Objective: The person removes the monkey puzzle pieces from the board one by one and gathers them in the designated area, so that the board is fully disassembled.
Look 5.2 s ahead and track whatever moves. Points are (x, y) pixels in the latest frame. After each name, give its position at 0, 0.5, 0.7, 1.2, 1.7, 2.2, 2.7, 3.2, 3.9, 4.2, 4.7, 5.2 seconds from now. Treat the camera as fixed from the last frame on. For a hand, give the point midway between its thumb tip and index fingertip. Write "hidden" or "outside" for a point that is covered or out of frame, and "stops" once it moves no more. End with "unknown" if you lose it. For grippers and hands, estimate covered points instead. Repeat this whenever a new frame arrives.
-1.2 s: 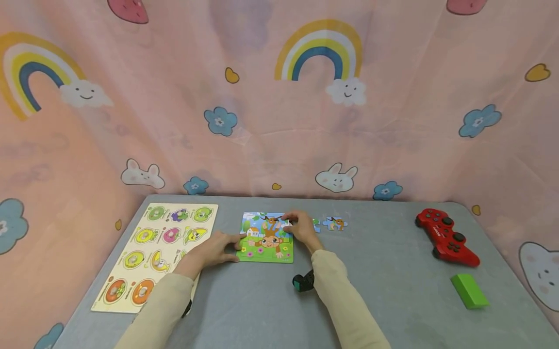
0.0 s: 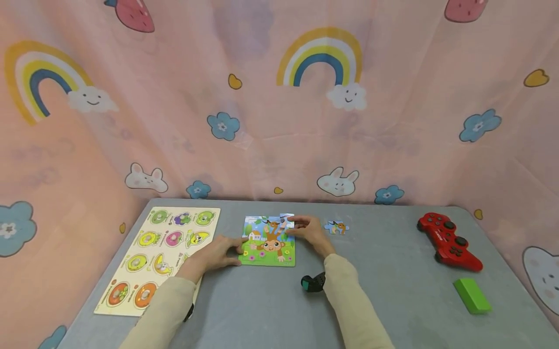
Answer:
puzzle piece with sky and branch: (286, 221) (292, 220) (296, 223) (310, 227) (323, 228) (337, 229) (360, 229) stops
right hand: (295, 225) (302, 220) (307, 222) (322, 226) (335, 227) (350, 227) (371, 228) (373, 226) (373, 224) (373, 224) (374, 224) (377, 218)

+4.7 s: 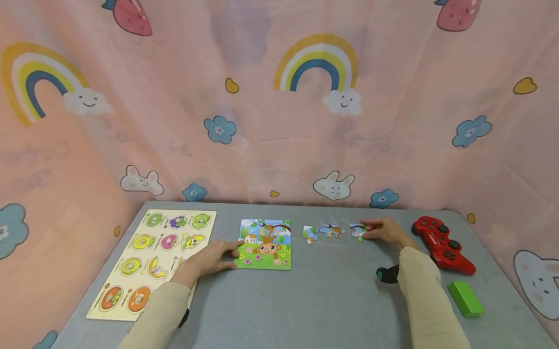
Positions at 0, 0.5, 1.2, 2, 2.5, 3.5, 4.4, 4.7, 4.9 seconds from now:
right hand: (369, 227) (372, 221) (330, 227) (286, 235) (269, 235) (263, 240) stops

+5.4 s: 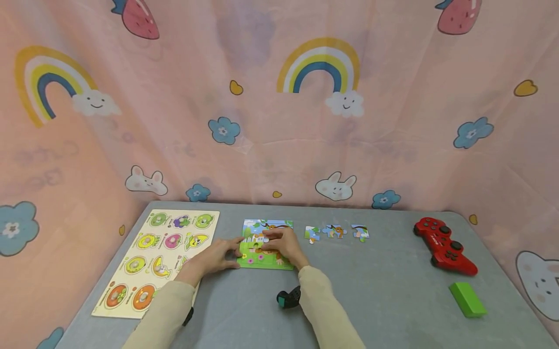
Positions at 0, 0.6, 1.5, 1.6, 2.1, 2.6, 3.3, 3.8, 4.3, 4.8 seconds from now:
puzzle piece with little house: (260, 240) (276, 237) (315, 248) (316, 248) (316, 252) (315, 253) (315, 255) stops
right hand: (270, 238) (288, 237) (329, 247) (330, 247) (329, 250) (326, 250) (328, 252) (324, 235) (301, 233) (289, 233)

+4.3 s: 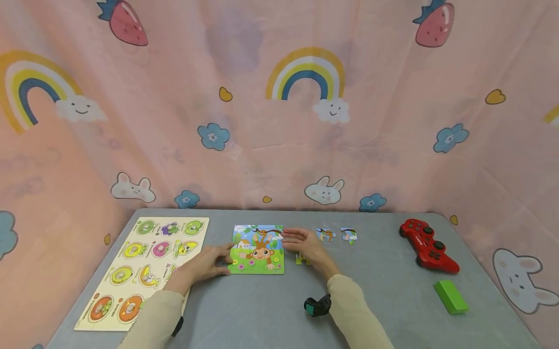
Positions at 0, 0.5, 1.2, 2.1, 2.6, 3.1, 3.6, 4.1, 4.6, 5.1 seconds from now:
puzzle piece with monkey face: (259, 250) (259, 250) (259, 250) (259, 248) (258, 245) (262, 248) (263, 249) (270, 248) (283, 249) (304, 252)
right hand: (292, 237) (279, 237) (273, 244) (270, 246) (270, 245) (275, 241) (276, 243) (282, 243) (296, 244) (314, 246)

